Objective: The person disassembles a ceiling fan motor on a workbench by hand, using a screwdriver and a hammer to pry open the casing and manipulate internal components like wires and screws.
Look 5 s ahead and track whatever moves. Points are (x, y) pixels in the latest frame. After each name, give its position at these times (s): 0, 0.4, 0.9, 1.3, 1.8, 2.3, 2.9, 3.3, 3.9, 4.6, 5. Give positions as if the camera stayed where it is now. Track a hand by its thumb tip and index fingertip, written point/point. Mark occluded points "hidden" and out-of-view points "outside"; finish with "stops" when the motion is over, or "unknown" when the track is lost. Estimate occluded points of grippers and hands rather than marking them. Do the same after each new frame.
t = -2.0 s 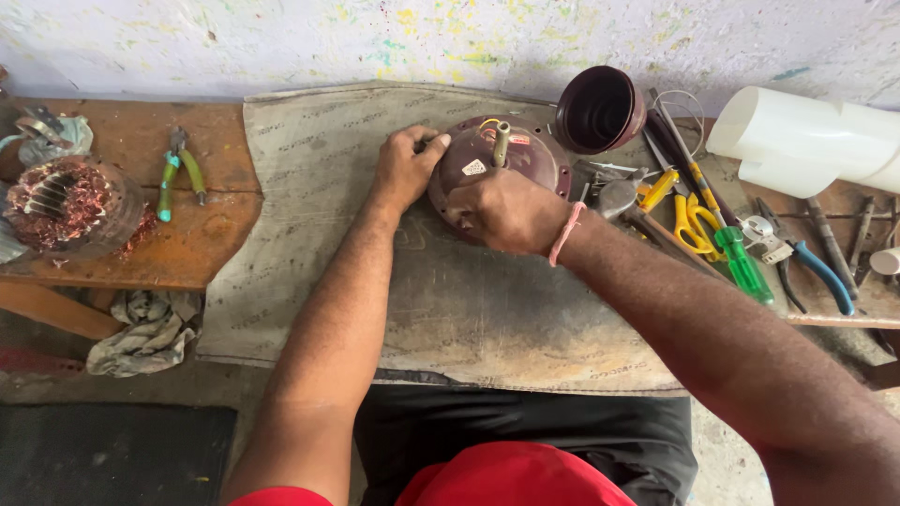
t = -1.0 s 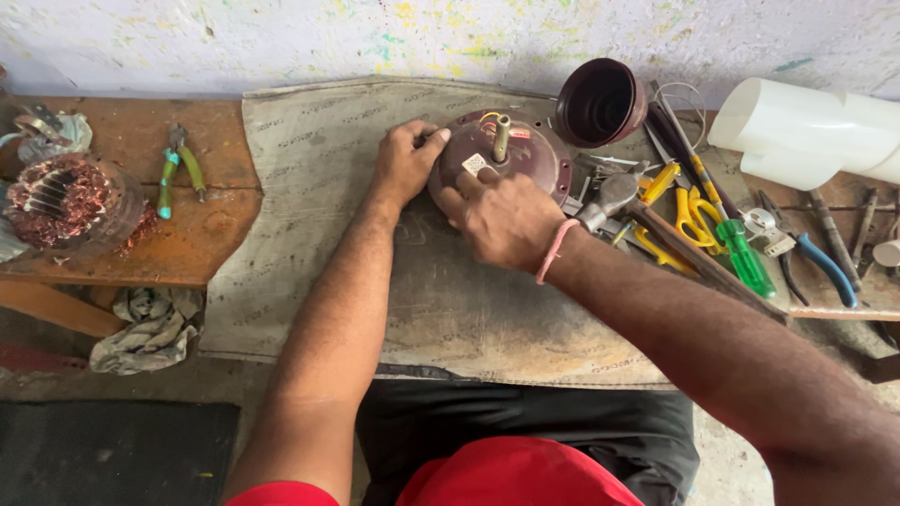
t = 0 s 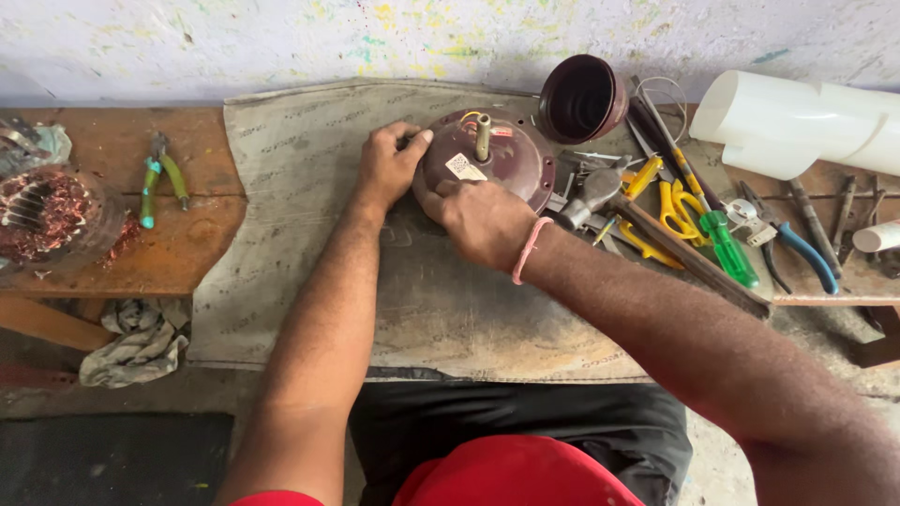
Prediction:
small metal screw: hidden hidden hidden hidden hidden hidden hidden hidden hidden (580, 241) (517, 253)
left hand: (427, 134)/(418, 130) (425, 135)/(417, 132) (426, 136)/(418, 133) (426, 137)/(417, 133) (425, 136)/(416, 133) (425, 136)/(416, 133) (428, 136)/(418, 132) (427, 136)/(417, 133) (416, 137)/(412, 136) (567, 229)/(573, 224) (522, 236)/(522, 229)
right hand: (459, 227)/(427, 186) (434, 222)/(446, 206) (429, 225)/(457, 217) (451, 221)/(442, 201) (429, 221)/(451, 213) (433, 221)/(445, 208) (436, 220)/(443, 207) (431, 214)/(452, 205) (592, 178)/(593, 163) (582, 248)/(588, 238) (653, 260)/(671, 238)

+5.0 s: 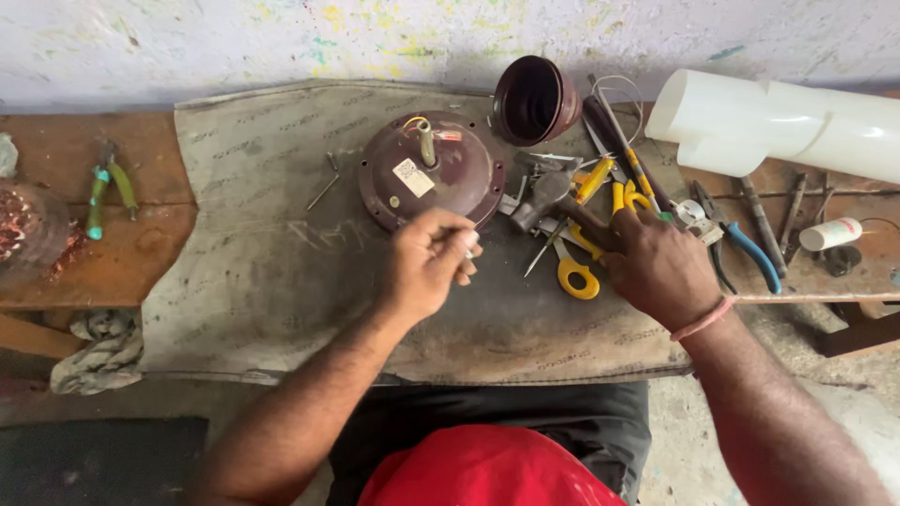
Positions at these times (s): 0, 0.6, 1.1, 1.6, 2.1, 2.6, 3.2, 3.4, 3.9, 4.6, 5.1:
maroon ceiling fan motor: (432, 174) (432, 174) (432, 174) (432, 174) (432, 174) (432, 174) (433, 175) (429, 157) (417, 149) (429, 152) (431, 141)
wooden-handled hammer: (593, 226) (702, 154) (700, 169) (719, 193) stops
yellow-handled screwdriver: (584, 194) (584, 194) (584, 194) (584, 194) (584, 194) (584, 194) (584, 194) (584, 194) (584, 194) (584, 194) (569, 167)
small metal screw: (468, 253) (483, 275) hidden hidden hidden hidden hidden hidden hidden hidden hidden
left hand: (473, 237)/(474, 230) (487, 256)/(485, 258) (475, 252)/(484, 248) (483, 262)/(486, 266) (538, 243)/(542, 229) (367, 115)/(358, 111) (404, 119)/(398, 145) (376, 111)/(390, 130) (336, 105)/(377, 105) (421, 166)/(402, 121) (436, 167)/(395, 127)
right hand: (604, 258)/(621, 236) (722, 186)/(729, 148) (717, 198)/(728, 170) (562, 201)/(564, 195) (569, 238)/(577, 237) (575, 232)/(580, 231) (479, 220)/(479, 202) (474, 222)/(493, 157) (488, 176)/(478, 129) (587, 159)/(557, 137) (621, 159)/(610, 148)

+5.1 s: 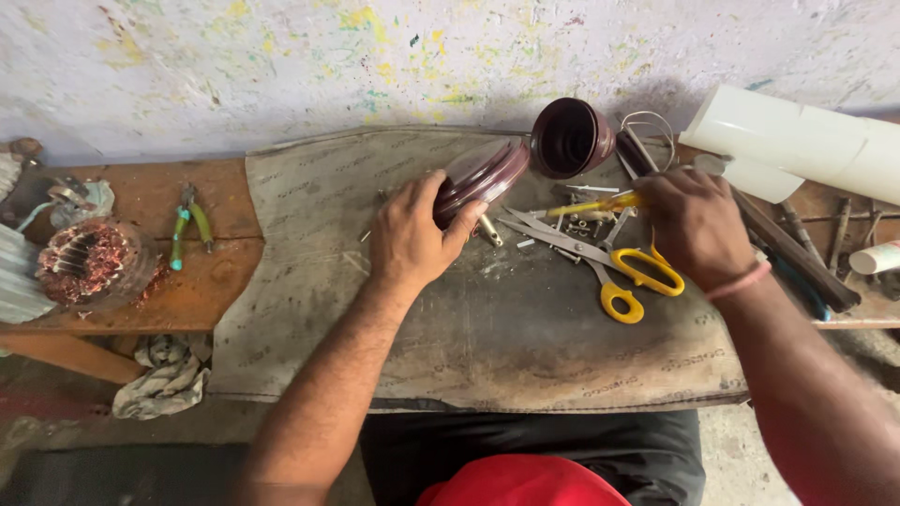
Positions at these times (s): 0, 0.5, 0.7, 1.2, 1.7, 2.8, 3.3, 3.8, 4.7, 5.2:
maroon ceiling fan motor: (475, 186) (491, 183) (493, 183) (480, 181) (466, 210) (473, 189) (473, 191) (468, 190) stops
wooden-handled hammer: (757, 221) (757, 221) (757, 221) (757, 221) (744, 215) (702, 304) (731, 306) (689, 307) (706, 324) (711, 321)
yellow-handled screwdriver: (605, 205) (627, 224) (620, 224) (636, 228) (649, 200) (650, 192) (640, 202) (627, 213) (620, 107) (622, 225)
left hand: (480, 208)/(442, 174) (495, 198)/(499, 153) (495, 201)/(500, 152) (562, 230)/(570, 218) (561, 209)/(562, 200) (570, 206)/(568, 202) (565, 208)/(565, 202) (559, 212)/(560, 205) (566, 160)/(565, 165) (555, 209)/(559, 204)
right hand: (654, 196)/(642, 187) (660, 263)/(651, 231) (656, 261)/(640, 238) (647, 270)/(631, 245) (724, 211)/(743, 193) (693, 297)/(700, 293) (730, 300)/(736, 293) (679, 299)/(685, 287) (689, 311)/(704, 299) (719, 304)/(716, 307)

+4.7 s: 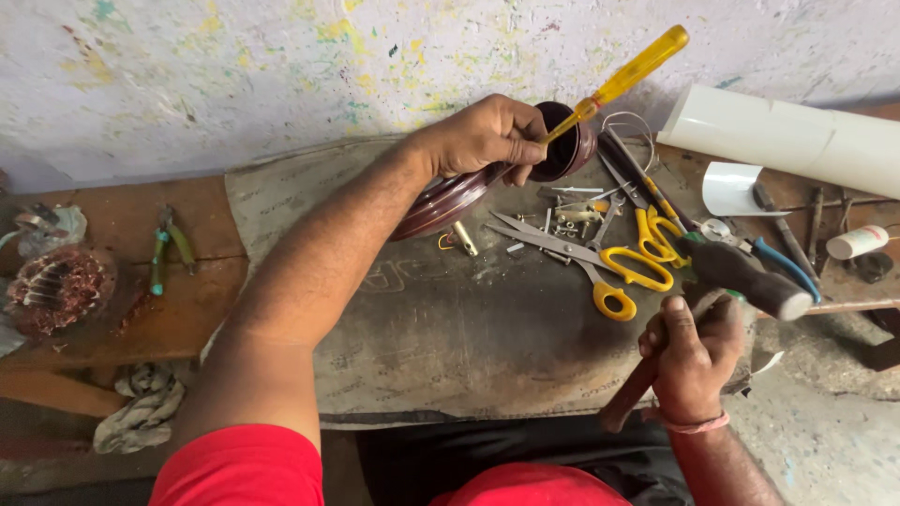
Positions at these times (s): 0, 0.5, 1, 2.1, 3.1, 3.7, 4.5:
maroon ceiling fan motor: (447, 198) (446, 201) (449, 205) (441, 202) (431, 198) (423, 205) (414, 187)
wooden-handled hammer: (692, 313) (696, 310) (672, 306) (674, 306) (696, 209) (696, 227) (696, 227)
yellow-handled screwdriver: (591, 105) (596, 220) (596, 225) (591, 214) (548, 70) (560, 157) (530, 247)
left hand: (545, 160)/(544, 166) (538, 210)/(541, 204) (537, 215)/(540, 209) (526, 215)/(528, 208) (494, 108)/(498, 123) (500, 153)/(502, 152) (435, 192)/(415, 156)
right hand: (674, 302)/(689, 289) (702, 293)/(700, 296) (660, 296)/(667, 297) (665, 287)/(675, 302) (694, 209)/(696, 195) (626, 177)/(626, 113) (528, 281)/(535, 275)

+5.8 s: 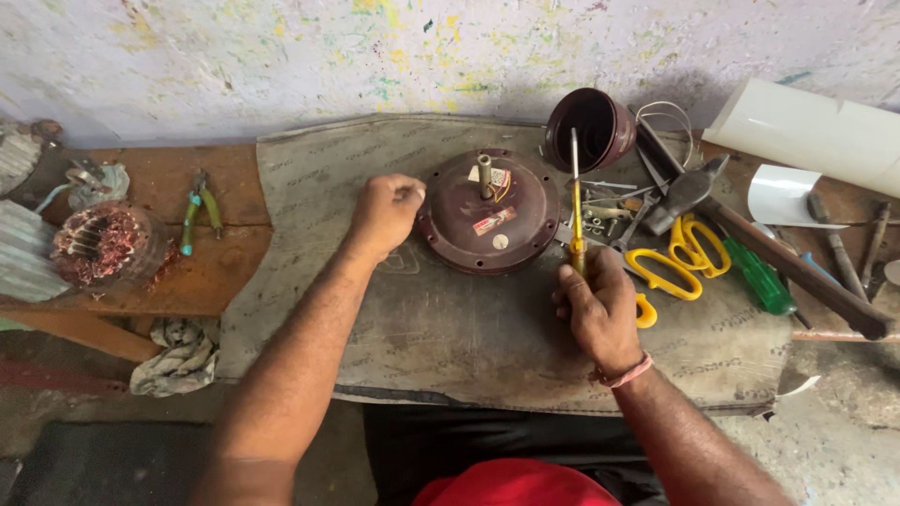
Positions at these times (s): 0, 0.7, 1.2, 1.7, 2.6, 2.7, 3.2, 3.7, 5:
yellow-handled screwdriver: (577, 242) (644, 198) (590, 214) (551, 186) (547, 144) (546, 164) (614, 179) (626, 235) (612, 244)
left hand: (422, 189)/(422, 184) (520, 192)/(488, 146) (519, 192)/(498, 156) (519, 194)/(496, 156) (497, 167)/(489, 136) (491, 159)/(486, 134) (510, 174)/(498, 159) (394, 178)/(390, 170) (388, 161)/(382, 153)
right hand: (565, 269)/(566, 264) (679, 228)/(706, 197) (602, 204)/(621, 176) (533, 181)/(544, 145) (529, 132)/(528, 111) (523, 165)/(522, 136) (636, 153)/(656, 140) (647, 268)/(640, 254) (575, 306)/(573, 295)

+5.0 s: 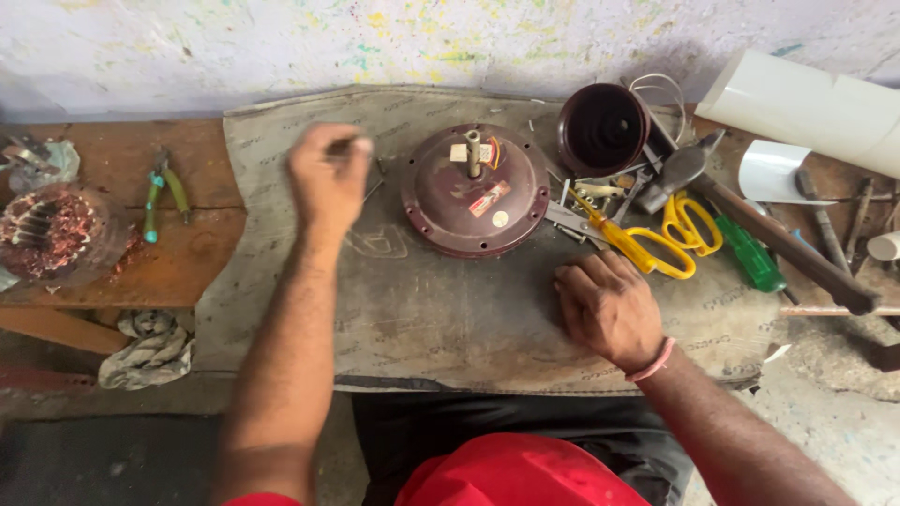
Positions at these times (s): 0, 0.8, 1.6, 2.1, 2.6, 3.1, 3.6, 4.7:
maroon ceiling fan motor: (475, 190) (477, 190) (473, 187) (473, 187) (473, 187) (474, 192) (421, 157) (450, 167)
yellow-handled screwdriver: (602, 225) (610, 218) (570, 168) (550, 150) (539, 153) (533, 170) (416, 129) (333, 175)
left hand: (364, 138)/(358, 129) (487, 180)/(450, 116) (549, 208)/(549, 197) (555, 188)/(547, 173) (552, 193)/(544, 186) (556, 194)/(536, 193) (473, 132)/(468, 128) (359, 167)/(375, 161)
right hand: (564, 289)/(562, 278) (649, 235)/(652, 229) (590, 134)/(601, 107) (604, 150)/(641, 68) (547, 259)/(557, 237) (510, 230)/(507, 225) (478, 174)/(486, 128) (528, 91)/(485, 96)

